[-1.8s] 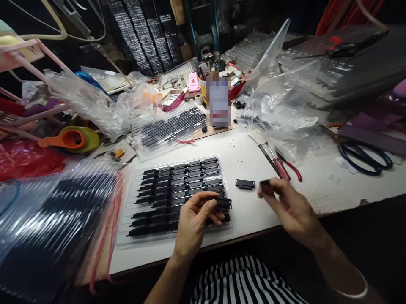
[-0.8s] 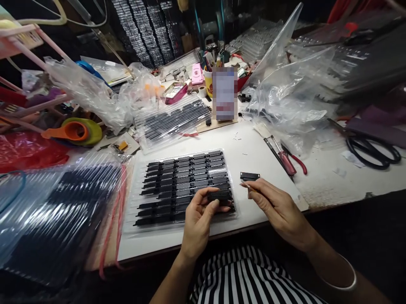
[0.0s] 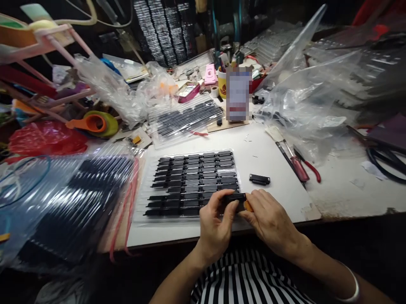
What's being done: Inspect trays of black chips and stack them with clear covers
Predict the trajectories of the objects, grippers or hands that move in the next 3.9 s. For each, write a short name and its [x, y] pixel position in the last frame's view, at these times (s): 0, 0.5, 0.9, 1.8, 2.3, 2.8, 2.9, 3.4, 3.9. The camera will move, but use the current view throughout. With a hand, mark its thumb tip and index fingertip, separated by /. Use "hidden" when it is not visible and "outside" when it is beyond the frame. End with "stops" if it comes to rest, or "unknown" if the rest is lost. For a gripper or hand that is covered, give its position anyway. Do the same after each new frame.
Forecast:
orange utility knife: [247, 205] [253, 213] [271, 231] [289, 199] [263, 214] [258, 216] [257, 216] [256, 216] [262, 216]
black connector chip: [234, 198] [242, 206] [246, 225] [241, 204] [242, 205] [240, 205] [240, 206] [240, 206] [236, 208]
left hand: [235, 203]/[234, 192] [239, 214]/[242, 195] [247, 238]/[247, 221] [246, 218]/[239, 187] [249, 219]/[243, 191] [246, 220]/[241, 192] [246, 219]/[241, 192] [245, 221]/[239, 192] [244, 222]/[237, 194]
right hand: [241, 208]/[243, 206] [254, 219]/[254, 225] [259, 227]/[245, 218] [285, 200]/[277, 184] [262, 220]/[255, 208] [260, 221]/[251, 210] [259, 220]/[250, 210] [258, 222]/[248, 210] [265, 226]/[239, 212]

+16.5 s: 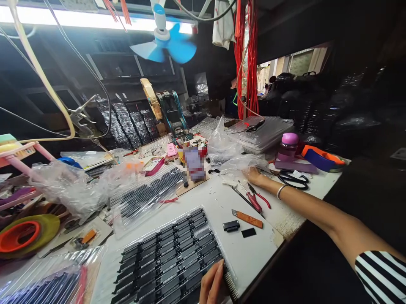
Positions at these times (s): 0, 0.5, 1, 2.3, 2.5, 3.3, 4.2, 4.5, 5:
black connector chip: hidden [230, 283] [232, 281] outside outside outside outside outside outside

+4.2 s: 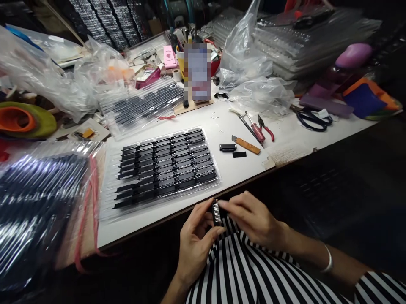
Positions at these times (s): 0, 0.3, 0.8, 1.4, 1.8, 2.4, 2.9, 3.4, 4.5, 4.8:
black connector chip: [216, 213] [215, 216] [216, 221] [219, 226] [210, 210] [190, 207] [197, 201] [207, 200] [213, 204] [215, 204]
flat black chip cover: [240, 155] [240, 155] [240, 155] [240, 155] [240, 155] [242, 160] [230, 178] [213, 199] [216, 204] [217, 204]
left hand: [222, 225]/[213, 198] [221, 229]/[212, 202] [224, 235]/[215, 208] [226, 240]/[216, 211] [218, 224]/[206, 197] [183, 202]/[189, 196] [192, 201]/[196, 189] [214, 214]/[204, 186] [222, 219]/[210, 191] [224, 219]/[212, 191]
right hand: [237, 211]/[222, 200] [230, 187]/[227, 185] [244, 196]/[244, 204] [265, 228]/[267, 225] [274, 189]/[269, 190] [239, 163]/[241, 155] [233, 186]/[228, 171] [218, 207]/[212, 189] [222, 212]/[214, 195] [223, 211]/[215, 195]

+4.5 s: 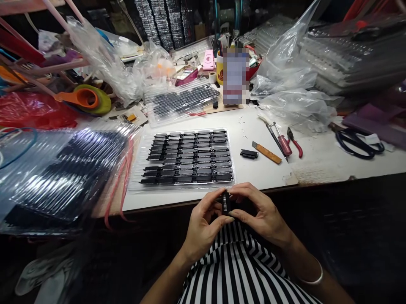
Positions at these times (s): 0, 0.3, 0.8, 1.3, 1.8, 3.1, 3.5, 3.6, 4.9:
orange utility knife: [267, 153] [267, 153] [267, 153] [267, 153] [267, 153] [267, 153] [259, 147] [260, 149] [235, 188]
black connector chip: [225, 203] [227, 203] [230, 202] [225, 202] [229, 209] [217, 143] hidden hidden hidden
black connector chip: [249, 154] [249, 154] [249, 154] [249, 154] [249, 154] [249, 154] [249, 154] [248, 154] [219, 176]
left hand: [232, 218]/[225, 189] [234, 219]/[227, 190] [228, 211]/[232, 191] [226, 205]/[226, 198] [222, 214]/[227, 208] [177, 184]/[181, 177] [184, 179]/[189, 172] [187, 177]/[192, 172] [216, 175]/[215, 168]
right hand: [234, 211]/[229, 193] [235, 211]/[230, 194] [238, 200]/[235, 190] [238, 201]/[234, 206] [238, 215]/[235, 207] [222, 137]/[222, 142] [255, 140]/[251, 140] [254, 149]/[252, 145] [238, 186]/[229, 181]

